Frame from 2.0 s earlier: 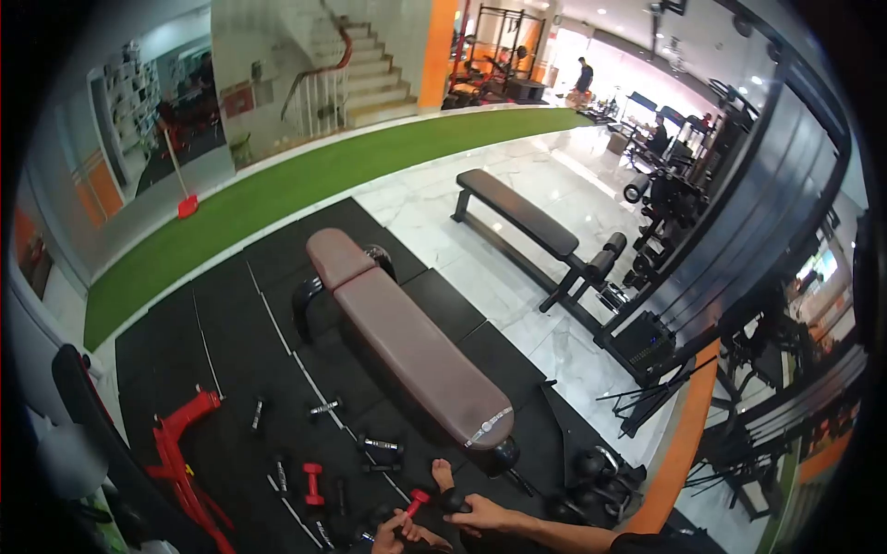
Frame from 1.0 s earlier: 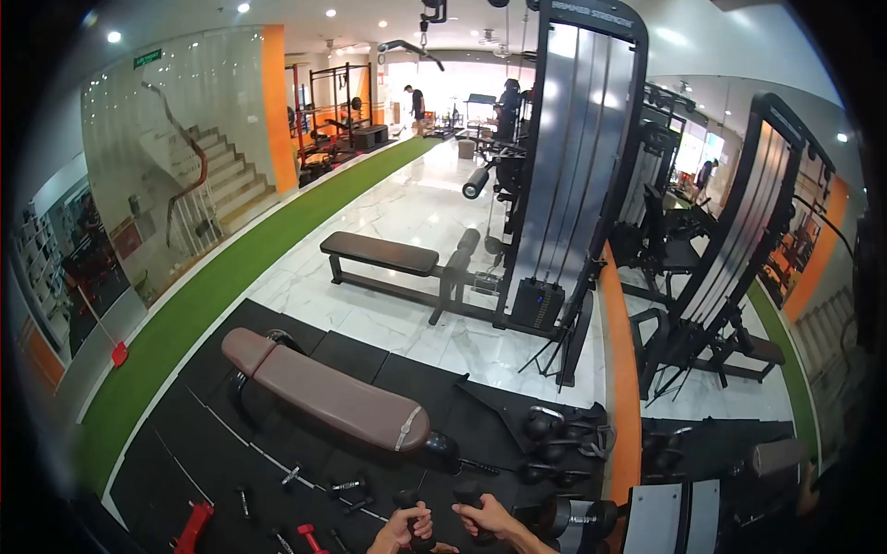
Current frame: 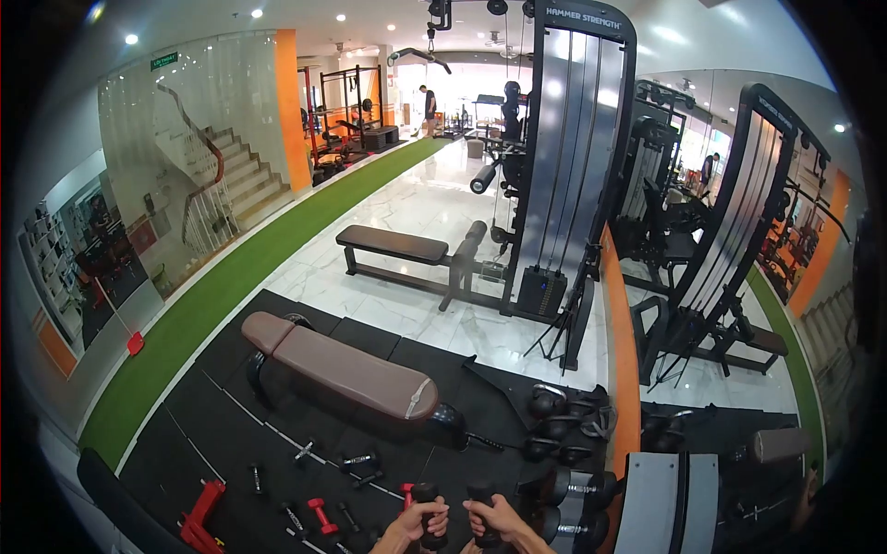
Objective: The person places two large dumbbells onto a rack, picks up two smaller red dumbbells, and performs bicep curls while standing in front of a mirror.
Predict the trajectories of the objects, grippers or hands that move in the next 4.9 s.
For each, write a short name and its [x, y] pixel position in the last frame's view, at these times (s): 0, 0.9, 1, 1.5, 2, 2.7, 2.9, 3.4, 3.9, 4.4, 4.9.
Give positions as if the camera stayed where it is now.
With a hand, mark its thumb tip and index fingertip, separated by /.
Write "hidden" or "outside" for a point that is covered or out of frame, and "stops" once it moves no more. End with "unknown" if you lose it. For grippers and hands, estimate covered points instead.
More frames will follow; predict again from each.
small black dumbbell: [430, 517] [479, 534] [494, 543] outside outside outside outside outside hidden hidden hidden
small black dumbbell: [485, 515] outside outside outside outside hidden hidden hidden hidden hidden hidden
left hand: [443, 507]/[435, 512] [504, 539]/[491, 537] [519, 547]/[505, 546] outside outside outside outside outside unknown
right hand: [464, 505]/[479, 517] [515, 544]/outside [528, 552]/outside outside outside outside unknown

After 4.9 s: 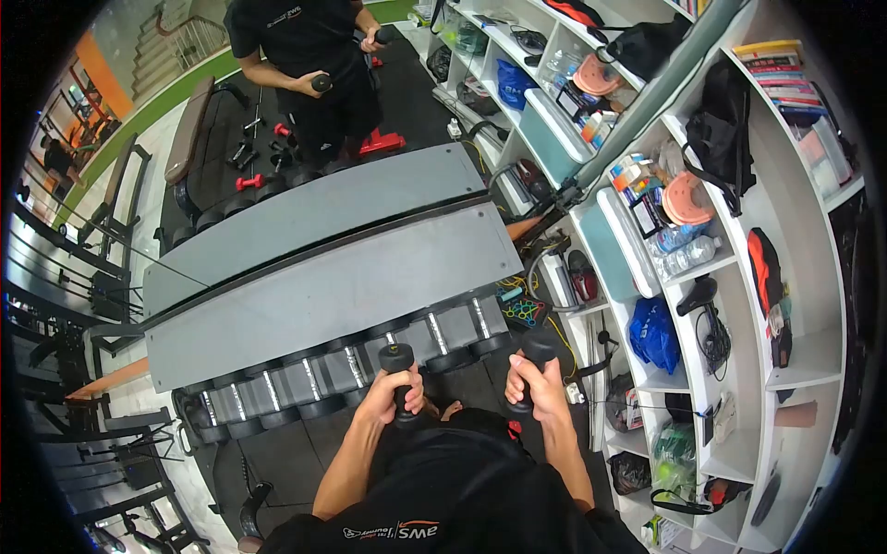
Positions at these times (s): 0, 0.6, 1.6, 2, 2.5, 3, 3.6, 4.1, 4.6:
small black dumbbell: [402, 386] [378, 371] [501, 299] [500, 281] [491, 270] [473, 263] [461, 244] stops
small black dumbbell: [528, 377] [485, 349] [557, 267] [533, 264] [517, 257] [499, 249] [480, 239] stops
left hand: [415, 377]/[411, 379] [387, 359]/[382, 361] [509, 287]/[505, 285] [506, 275]/[498, 264] [499, 261]/[485, 253] [481, 256]/[465, 248] [470, 236]/[452, 233] [467, 237]/[447, 235] [464, 238]/[444, 235]
right hand: [512, 360]/[517, 365] [462, 339]/[469, 345] [540, 258]/[542, 264] [523, 249]/[521, 258] [509, 245]/[505, 250] [491, 239]/[487, 242] [472, 230]/[470, 232] stops

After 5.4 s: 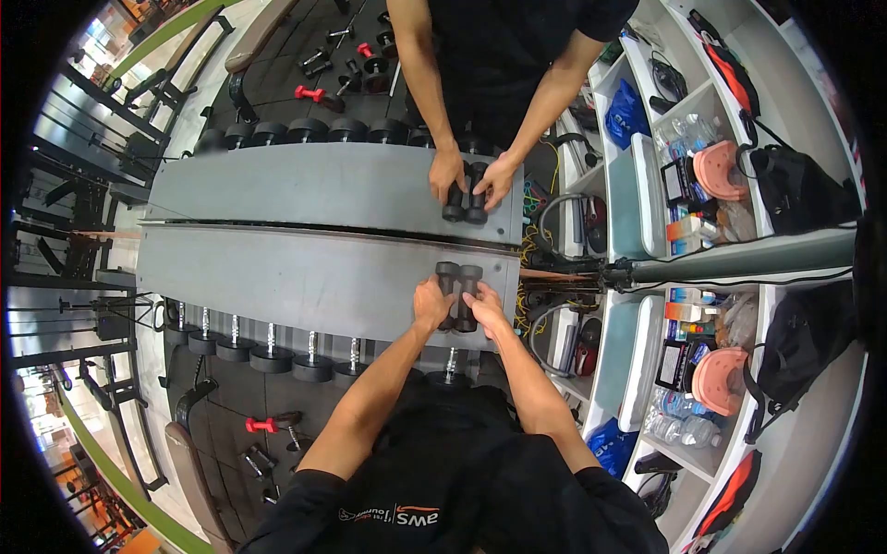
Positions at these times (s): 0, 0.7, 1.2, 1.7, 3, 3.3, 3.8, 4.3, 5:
left hand: [454, 297]/[438, 281] [457, 297]/[437, 279] [433, 298]/[420, 288] [415, 323]/[410, 313] [447, 330]/[439, 295] [446, 331]/[440, 295] [446, 331]/[440, 295] [447, 331]/[441, 296] [415, 374]/[389, 354]
right hand: [463, 294]/[474, 283] [461, 294]/[475, 284] [470, 298]/[482, 289] [470, 322]/[483, 299] [466, 298]/[482, 291] [460, 296]/[469, 290] [459, 298]/[471, 292] [461, 319]/[479, 306] [448, 353]/[456, 333]

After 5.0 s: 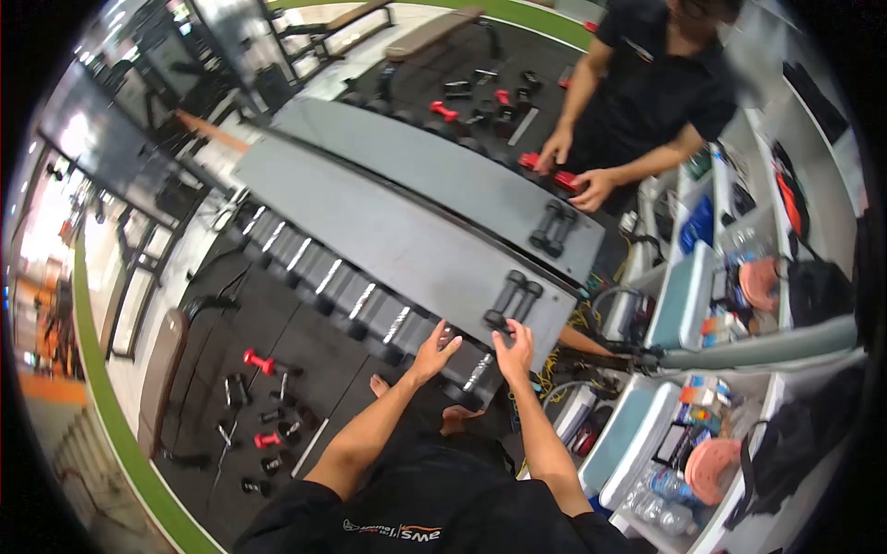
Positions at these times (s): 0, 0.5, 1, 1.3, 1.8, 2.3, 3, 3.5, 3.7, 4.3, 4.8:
left hand: [459, 341]/[441, 321] [322, 361]/[325, 352] [242, 389]/[247, 380] [226, 411]/[228, 403] [209, 422]/[213, 418] [175, 364]/[180, 364] [162, 332]/[165, 334] [136, 344]/[139, 346] [138, 354]/[141, 357] [134, 355]/[140, 363] [136, 345]/[145, 360]
right hand: [495, 335]/[509, 322] [410, 346]/[417, 332] [277, 357]/[285, 341] [242, 369]/[245, 354] [212, 368]/[214, 360] [180, 321]/[180, 319] [155, 303]/[155, 303] [136, 314]/[137, 315] [133, 322]/[135, 324] [132, 328]/[131, 336] [126, 320]/[124, 331]

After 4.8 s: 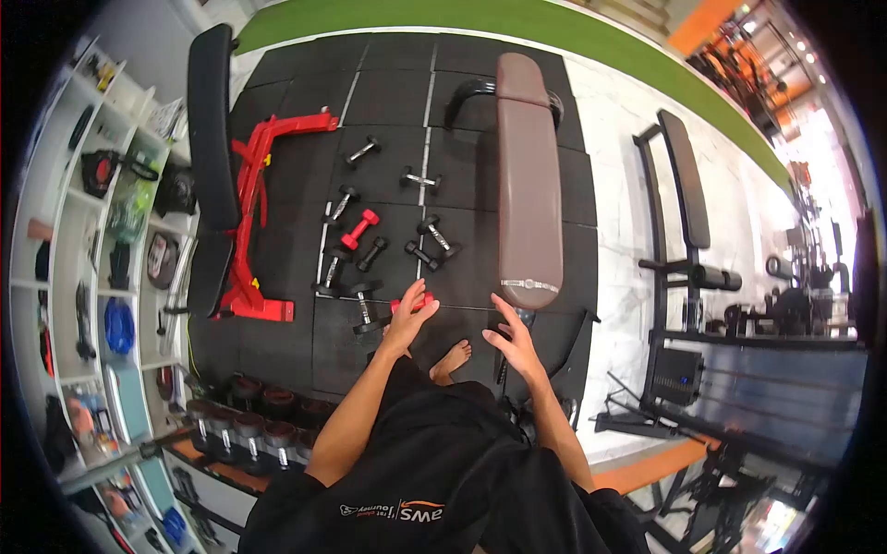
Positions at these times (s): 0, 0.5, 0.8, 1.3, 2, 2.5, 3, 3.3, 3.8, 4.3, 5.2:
left hand: [435, 304]/[422, 280] [384, 297]/[367, 280] [356, 287]/[341, 272] [339, 285]/[324, 274] [379, 257]/[355, 252] [391, 253]/[363, 248] [384, 261]/[364, 247] [388, 266]/[371, 253] [391, 268]/[377, 257] [380, 254]/[371, 241] [387, 252]/[387, 255]
right hand: [485, 334]/[495, 296] [429, 304]/[434, 261] [401, 295]/[407, 254] [371, 294]/[375, 255] [409, 247]/[410, 216] [407, 257]/[410, 227] [407, 263]/[413, 237] [407, 261]/[419, 250] [410, 262]/[417, 245] [415, 255]/[421, 251] [415, 256]/[421, 251]

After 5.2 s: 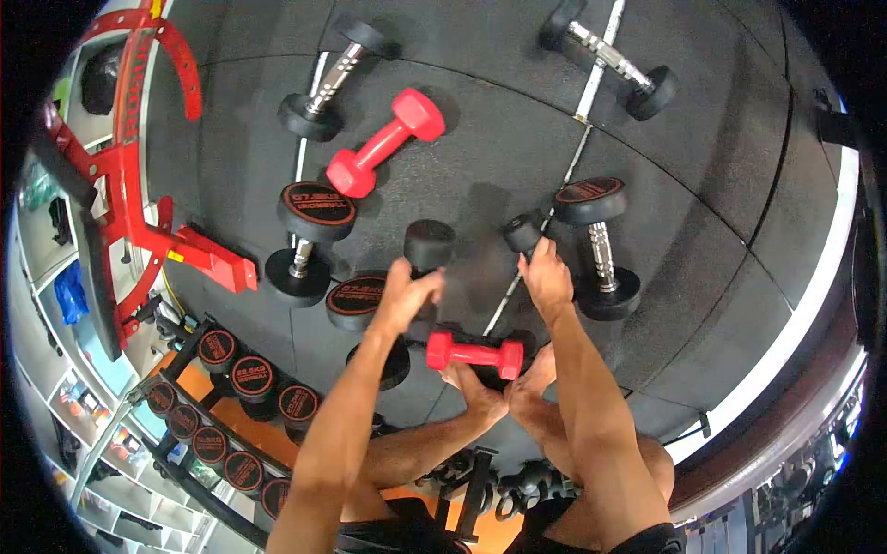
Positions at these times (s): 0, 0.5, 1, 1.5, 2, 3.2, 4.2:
black rubber-coated dumbbell: [417, 277] [416, 474] outside hidden hidden hidden hidden
black rubber-coated dumbbell: [535, 260] [538, 264] [520, 427] hidden hidden hidden hidden
left hand: [440, 279]/[438, 285] [471, 446]/[456, 445] outside unknown
right hand: [520, 257]/[541, 249] [519, 256]/[541, 247] [491, 415]/[527, 394] unknown

